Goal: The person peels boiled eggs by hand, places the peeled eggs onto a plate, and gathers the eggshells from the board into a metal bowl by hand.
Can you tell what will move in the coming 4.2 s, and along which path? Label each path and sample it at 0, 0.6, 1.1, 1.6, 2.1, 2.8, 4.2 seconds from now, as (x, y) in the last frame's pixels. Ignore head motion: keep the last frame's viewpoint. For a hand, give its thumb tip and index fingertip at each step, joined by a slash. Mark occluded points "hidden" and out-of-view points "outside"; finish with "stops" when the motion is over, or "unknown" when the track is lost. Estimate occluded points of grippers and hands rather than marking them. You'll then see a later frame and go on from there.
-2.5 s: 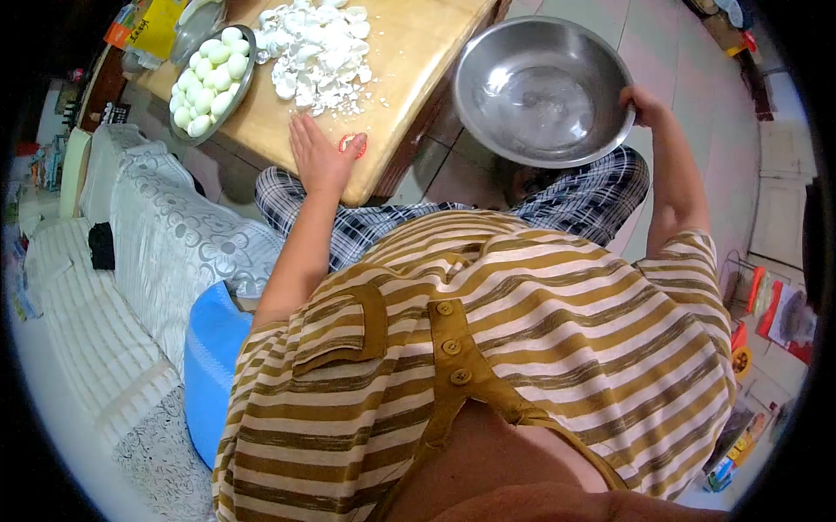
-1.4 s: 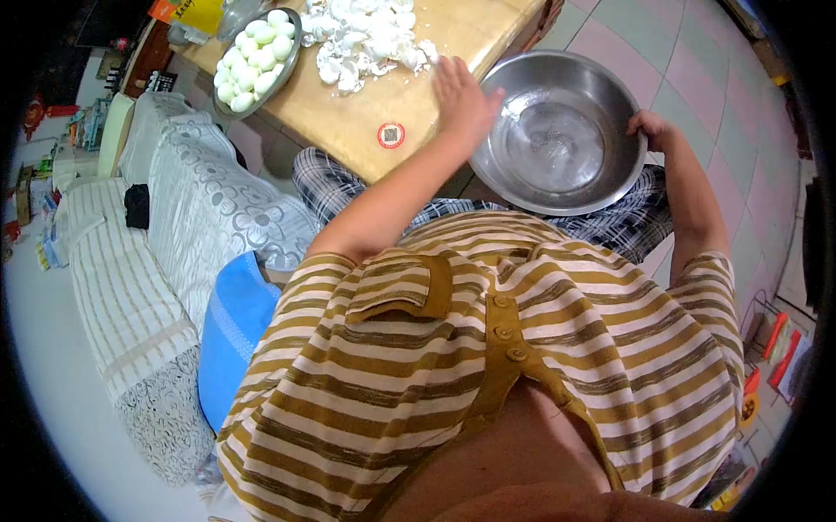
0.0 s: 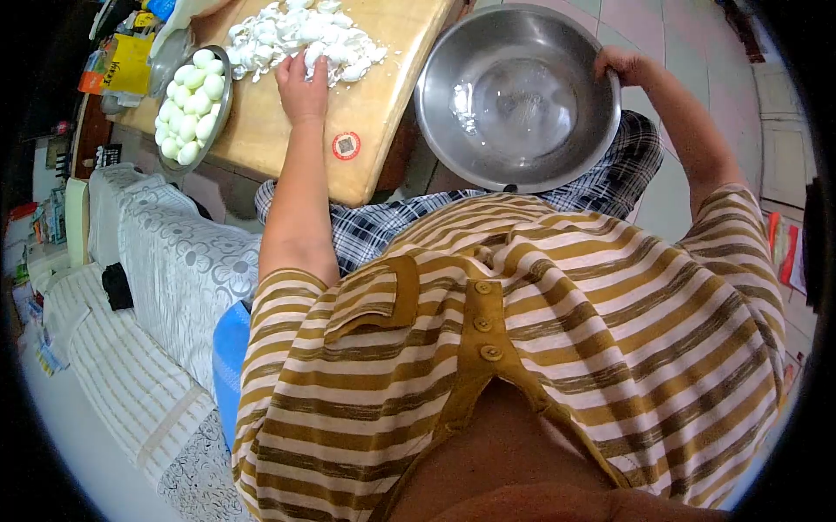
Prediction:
pile of white eggshells: (308, 42) (306, 40) (316, 30) (304, 25) (306, 34) (335, 55) (316, 46)
left hand: (325, 59)/(304, 52) (335, 57)/(312, 42) (472, 86)/(444, 53) outside outside (347, 35)/(338, 20) (298, 53)/(274, 43)
right hand: (597, 74)/(596, 71) (602, 80)/(606, 77) (603, 78)/(603, 79) (605, 83)/(607, 86) (608, 89)/(607, 85) (600, 76)/(601, 78) (604, 78)/(607, 80)

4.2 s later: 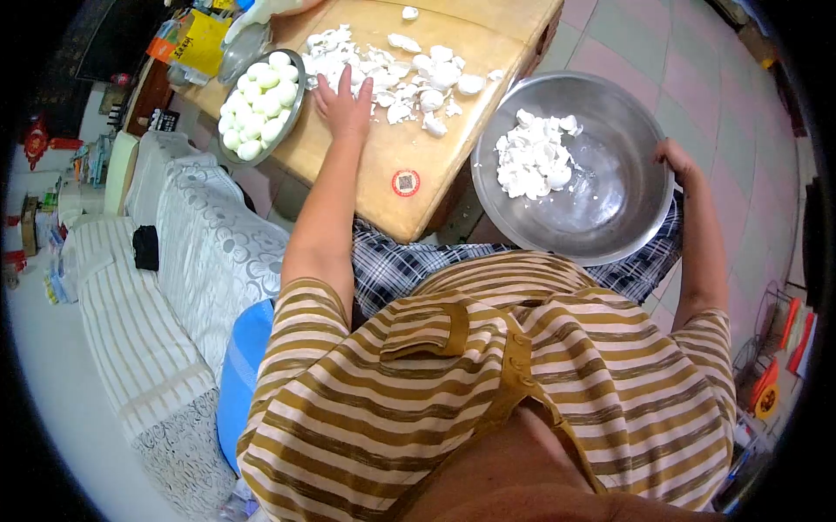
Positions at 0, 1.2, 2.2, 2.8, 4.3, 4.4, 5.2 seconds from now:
pile of white eggshells: (392, 78) (536, 148) (527, 147) (531, 151) stops
left hand: (375, 81)/(352, 66) (552, 181)/(549, 148) (475, 78)/(461, 64) (480, 102)/(482, 81) (360, 52)/(349, 46) (376, 62)/(367, 55) (527, 115)/(521, 97)

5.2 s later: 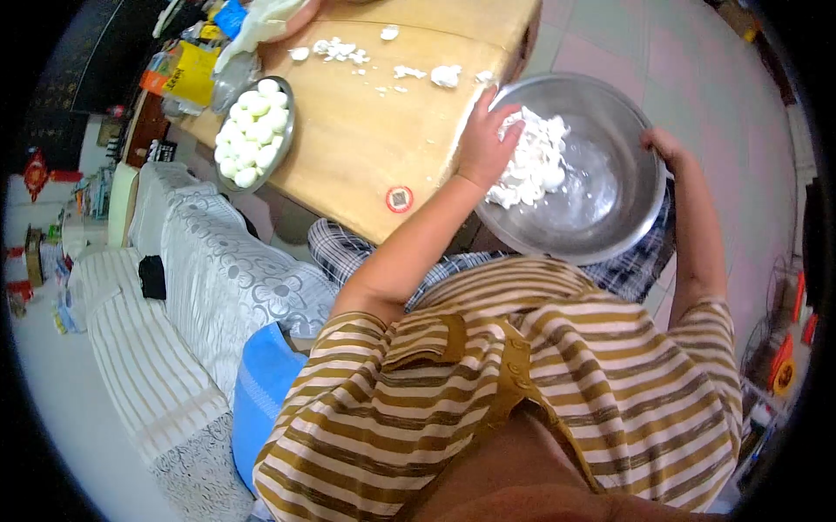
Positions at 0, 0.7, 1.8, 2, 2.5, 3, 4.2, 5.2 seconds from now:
pile of white eggshells: (528, 157) (520, 158) (520, 158) (522, 158) (517, 153) (517, 153) (564, 158) (553, 162)
left hand: (512, 121)/(504, 103) (297, 42)/(289, 46) (459, 80)/(459, 74) (509, 127)/(510, 119) (396, 33)/(387, 23) (494, 84)/(496, 80) (570, 210)/(566, 169) (390, 110)/(382, 101)

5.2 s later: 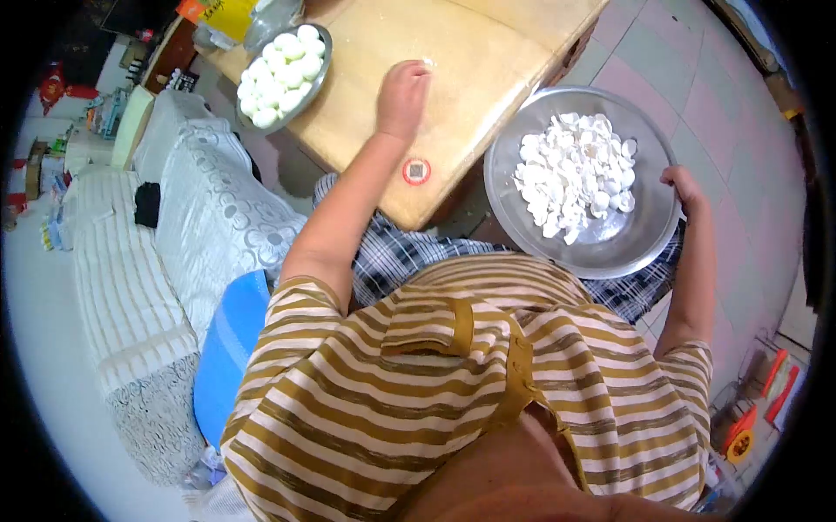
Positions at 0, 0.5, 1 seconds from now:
left hand: (429, 81)/(423, 71) (370, 34)/(337, 34) (526, 143)/(526, 98)

